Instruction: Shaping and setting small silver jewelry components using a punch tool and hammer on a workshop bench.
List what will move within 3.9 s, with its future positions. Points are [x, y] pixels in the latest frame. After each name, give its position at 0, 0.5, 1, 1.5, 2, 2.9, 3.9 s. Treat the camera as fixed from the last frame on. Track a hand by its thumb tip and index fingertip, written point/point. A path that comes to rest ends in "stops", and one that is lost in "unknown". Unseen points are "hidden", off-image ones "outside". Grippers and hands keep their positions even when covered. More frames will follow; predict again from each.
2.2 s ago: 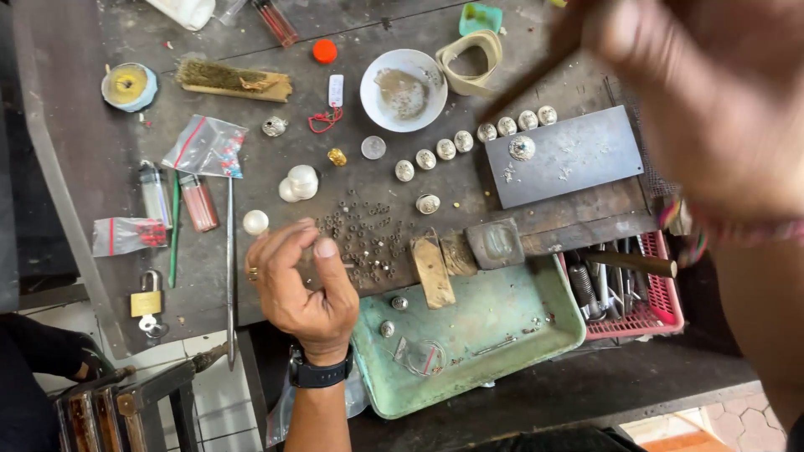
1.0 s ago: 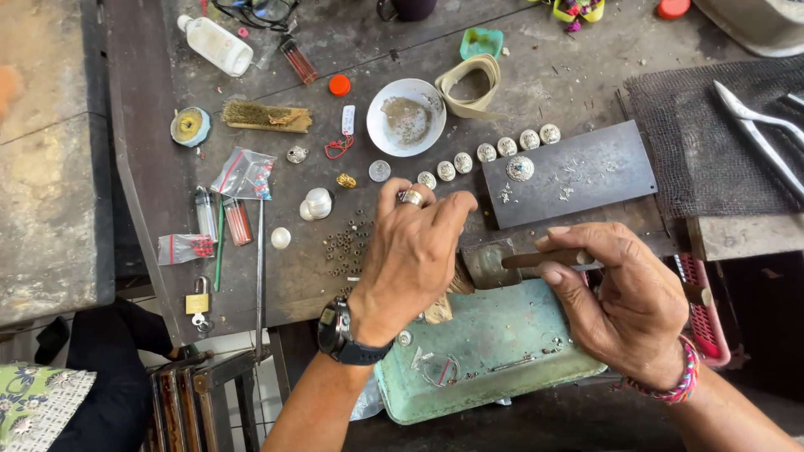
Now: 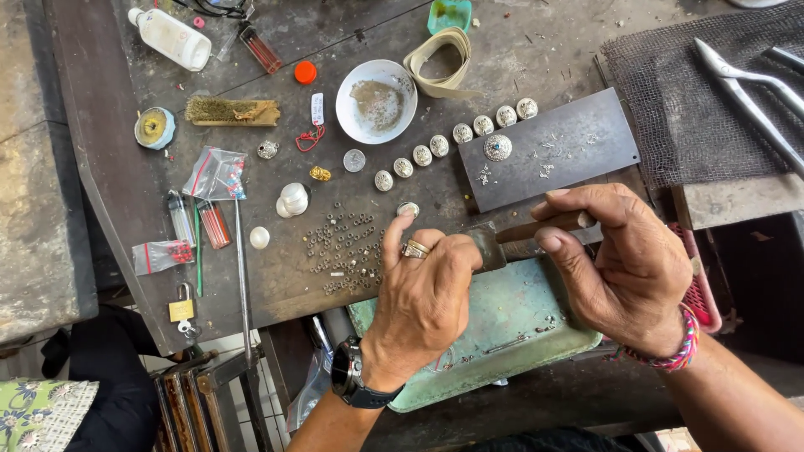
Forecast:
tiny gold bead: hidden [469, 252] [449, 256] hidden hidden hidden hidden
left hand: [444, 258]/[472, 265] [448, 248]/[457, 260] [463, 278]/[433, 231] [440, 274]/[416, 243] stops
right hand: [546, 231]/[556, 199] [547, 234]/[552, 202] [520, 239]/[500, 235] [444, 246]/[439, 244] [442, 241]/[440, 238] [433, 246]/[432, 243] [438, 239]/[433, 240]

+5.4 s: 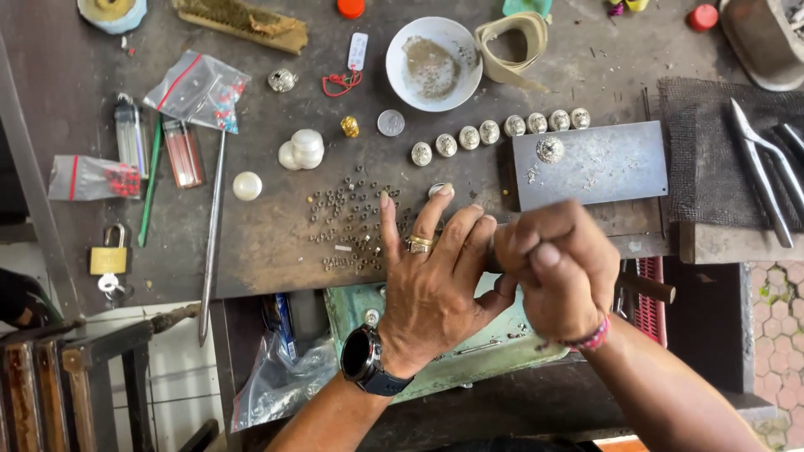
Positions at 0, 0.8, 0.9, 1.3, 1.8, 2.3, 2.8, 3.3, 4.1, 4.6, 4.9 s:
left hand: [517, 266]/[489, 225] [523, 269]/[492, 228] [523, 267]/[492, 225] [527, 275]/[494, 227] [536, 275]/[505, 229] [527, 268]/[496, 227] stops
right hand: [547, 245]/[528, 252] [542, 236]/[526, 240] [545, 249]/[525, 256] [561, 236]/[535, 238] [565, 243]/[539, 255] [558, 233]/[539, 239] [554, 226]/[536, 231] [553, 230]/[535, 237] [558, 239]/[537, 245] [547, 240]/[529, 247] [550, 243]/[527, 247]

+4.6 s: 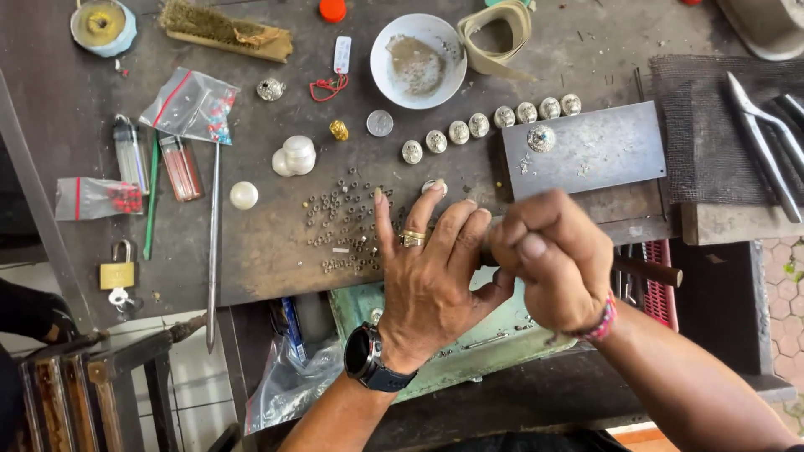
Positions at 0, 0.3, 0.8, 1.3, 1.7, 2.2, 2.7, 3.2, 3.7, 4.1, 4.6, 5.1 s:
left hand: [515, 259]/[484, 216] [515, 256]/[485, 219] [517, 256]/[487, 217] [518, 258]/[486, 221] [521, 259]/[486, 217] [519, 261]/[487, 221] [522, 260]/[488, 218] [521, 257]/[487, 215] [515, 258]/[485, 214] [515, 263]/[482, 221] [503, 276]/[471, 227] [517, 268]/[484, 226]
right hand: [534, 230]/[516, 238] [536, 233]/[513, 238] [541, 218]/[524, 224] [548, 201]/[531, 207] [553, 212]/[538, 220] [544, 206]/[527, 213] [552, 213]/[533, 226] [545, 225]/[527, 230] [536, 217]/[518, 228] [542, 224]/[524, 226] [540, 219]/[523, 227] [536, 210]/[523, 214]

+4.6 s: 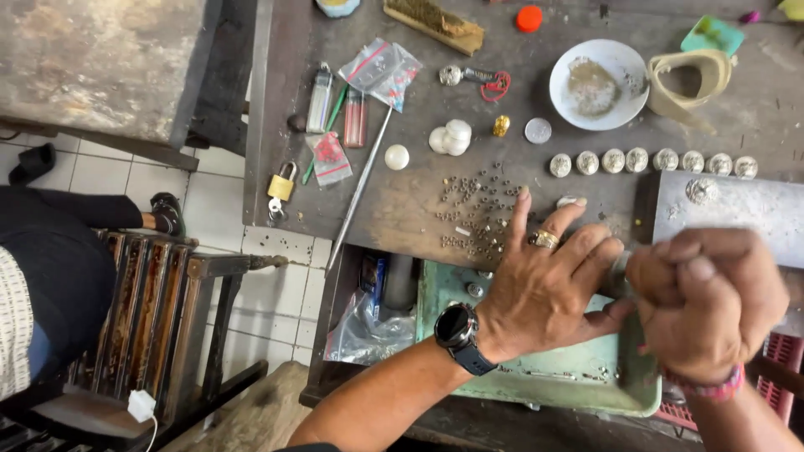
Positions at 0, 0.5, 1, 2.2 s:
left hand: [636, 305]/[614, 250] [654, 302]/[631, 253] [663, 300]/[645, 255] [652, 295]/[630, 246]
right hand: [698, 264]/[676, 266] [697, 254]/[680, 254] [711, 251]/[683, 258] [701, 260]/[670, 264]

